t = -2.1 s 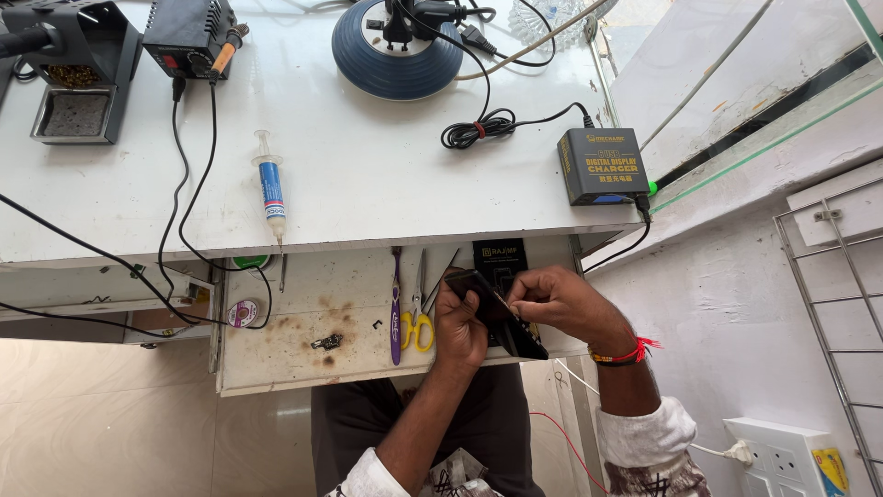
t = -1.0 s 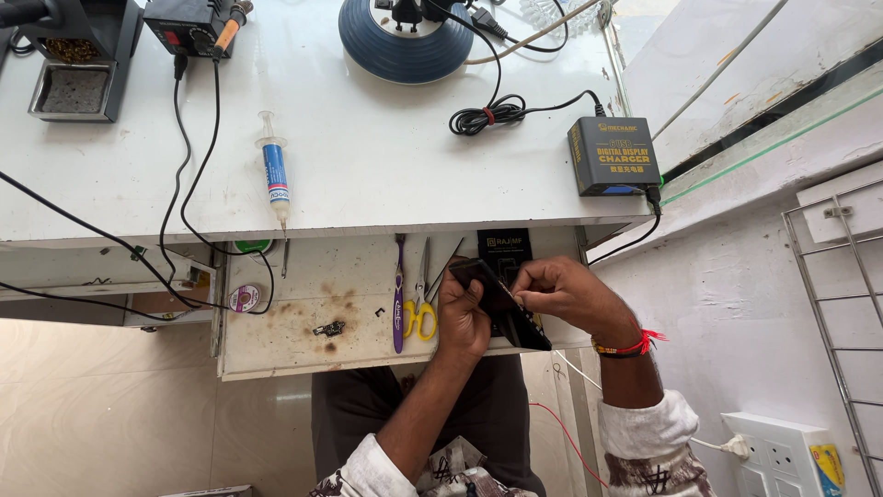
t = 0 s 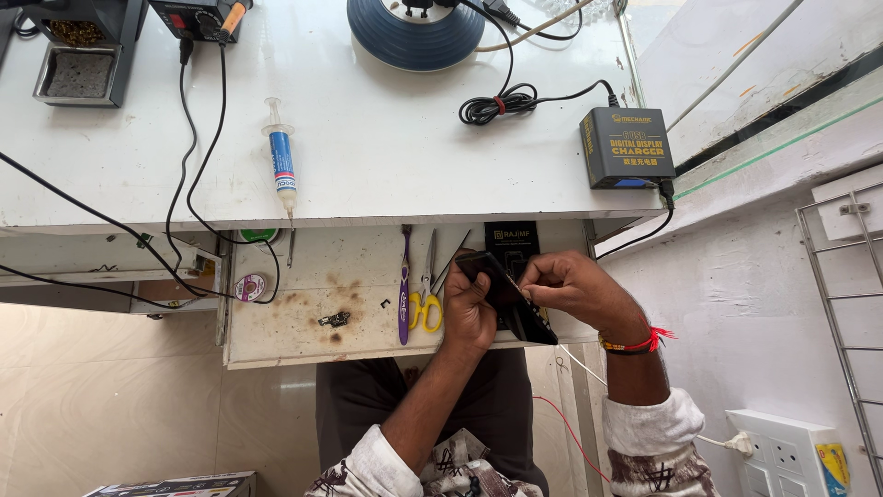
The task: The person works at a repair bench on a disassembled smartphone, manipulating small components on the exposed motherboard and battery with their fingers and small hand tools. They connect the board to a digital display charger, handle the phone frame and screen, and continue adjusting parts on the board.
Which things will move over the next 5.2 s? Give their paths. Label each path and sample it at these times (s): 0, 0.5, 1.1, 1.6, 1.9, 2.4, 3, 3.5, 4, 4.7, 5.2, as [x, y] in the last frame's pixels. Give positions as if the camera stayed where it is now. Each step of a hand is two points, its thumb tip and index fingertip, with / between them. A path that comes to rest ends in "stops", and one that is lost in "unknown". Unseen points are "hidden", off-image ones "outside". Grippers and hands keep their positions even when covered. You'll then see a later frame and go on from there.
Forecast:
disassembled smartphone: [506, 297] [506, 297] [505, 297] [506, 296] [507, 296] [507, 297] [506, 297] [506, 297] [512, 299] [507, 367] [529, 338]
left hand: [480, 268]/[479, 257] [481, 269]/[478, 256] [482, 268]/[479, 258] [482, 267]/[478, 255] [482, 268]/[480, 255] [483, 268]/[479, 257] [483, 268]/[480, 257] [482, 268]/[478, 257] [489, 273]/[487, 264] [462, 311]/[473, 324] [483, 304]/[551, 287]
right hand: [524, 290]/[528, 299] [524, 290]/[528, 299] [524, 291]/[528, 300] [523, 291]/[526, 298] [525, 291]/[528, 298] [525, 291]/[528, 300] [525, 291]/[527, 298] [523, 292]/[525, 299] [529, 295]/[527, 299] [538, 375]/[512, 346] [551, 372]/[558, 335]

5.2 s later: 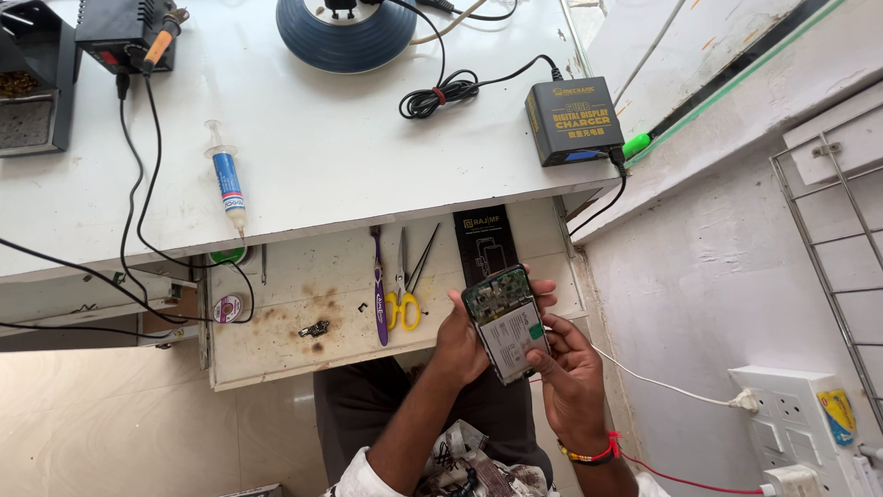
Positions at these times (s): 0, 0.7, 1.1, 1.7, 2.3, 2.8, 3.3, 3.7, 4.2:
disassembled smartphone: [508, 324] [480, 332] [481, 333] [483, 336] [484, 337] [465, 325] [414, 323] [419, 325] [421, 326]
multi-connector charging cable: [602, 211] [602, 211] [602, 211] [561, 335] [562, 371] [611, 351] [593, 364] [594, 370] [582, 377]
left hand: [451, 297]/[521, 272] [452, 297]/[479, 296] [455, 302]/[481, 300] [462, 305]/[488, 302] [463, 302]/[489, 300] [422, 293]/[453, 286] [357, 303]/[386, 286] stops
right hand: [535, 355]/[541, 317] [567, 244]/[573, 212] [512, 277]/[518, 261] [504, 384]/[506, 371] [535, 401]/[536, 406] [576, 384]/[564, 378] [530, 396]/[541, 383] [529, 380]/[549, 368] [514, 371]/[540, 363]

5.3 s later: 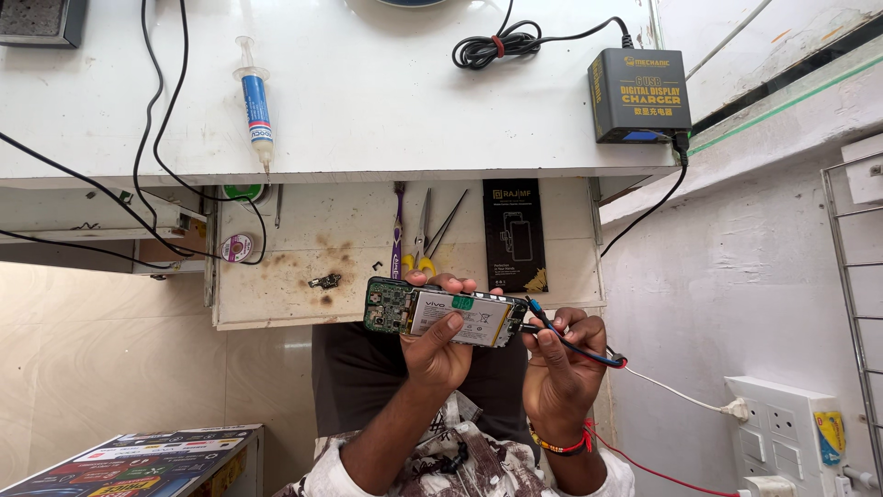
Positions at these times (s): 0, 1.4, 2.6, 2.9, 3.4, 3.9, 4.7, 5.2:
disassembled smartphone: [444, 312] [447, 296] [474, 248] [471, 255] [473, 263] stops
multi-connector charging cable: [618, 360] [579, 334] [552, 310] [550, 312] [551, 319] stops
left hand: [459, 320]/[425, 278] [458, 302]/[430, 252] [490, 249]/[477, 207] [489, 258]/[476, 216] [492, 266]/[481, 224] [494, 269]/[484, 226] [469, 245]/[481, 230] [464, 246]/[479, 236]
right hand: [546, 333]/[568, 334] [555, 362]/[561, 353] [525, 290]/[535, 269] [524, 298]/[532, 277] [524, 307]/[532, 287] [528, 310]/[535, 291] [524, 311]/[530, 295] [523, 311]/[529, 297]

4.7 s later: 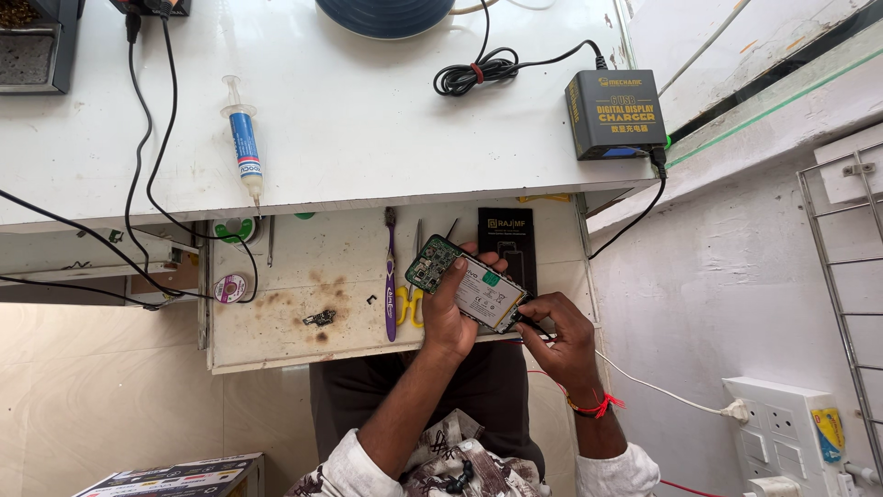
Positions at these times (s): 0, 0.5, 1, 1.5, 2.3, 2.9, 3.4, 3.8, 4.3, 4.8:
right hand: [519, 325]/[524, 309] [518, 325]/[523, 311] [518, 326]/[524, 312] [517, 325]/[523, 310] [519, 323]/[525, 309] [518, 307]/[517, 297] [522, 306]/[520, 301] stops

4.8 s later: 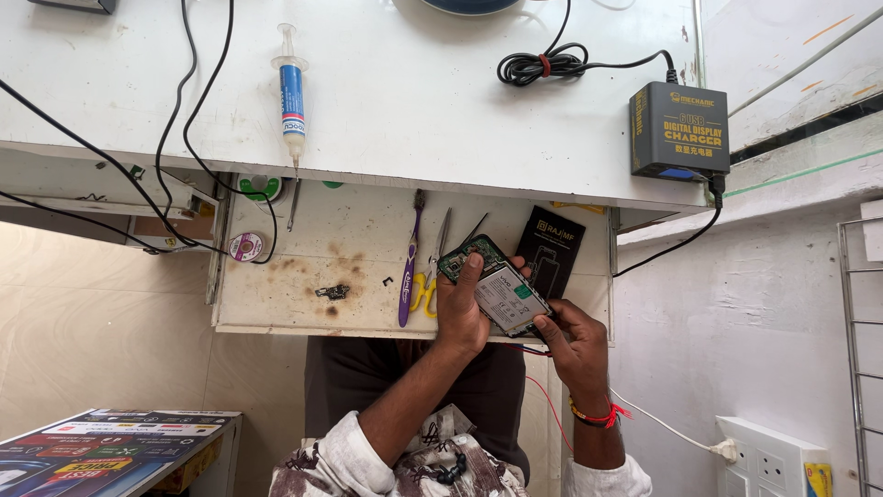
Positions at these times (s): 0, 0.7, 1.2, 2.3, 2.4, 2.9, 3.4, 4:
multi-connector charging cable: [538, 352] [541, 351] [541, 350] [542, 349] [542, 349] [541, 349] [548, 349] [564, 351]
left hand: [475, 257]/[490, 261] [474, 258]/[492, 262] [470, 255]/[491, 259] [473, 257]/[492, 260] [475, 257]/[492, 259] [474, 256]/[492, 259] [469, 264]/[492, 266] [465, 244]/[484, 243]
right hand: [537, 317]/[536, 310] [538, 316]/[536, 312] [537, 315]/[536, 311] [538, 316]/[537, 308] [539, 316]/[537, 309] [538, 315]/[537, 309] [543, 313]/[539, 306] [556, 282]/[539, 275]

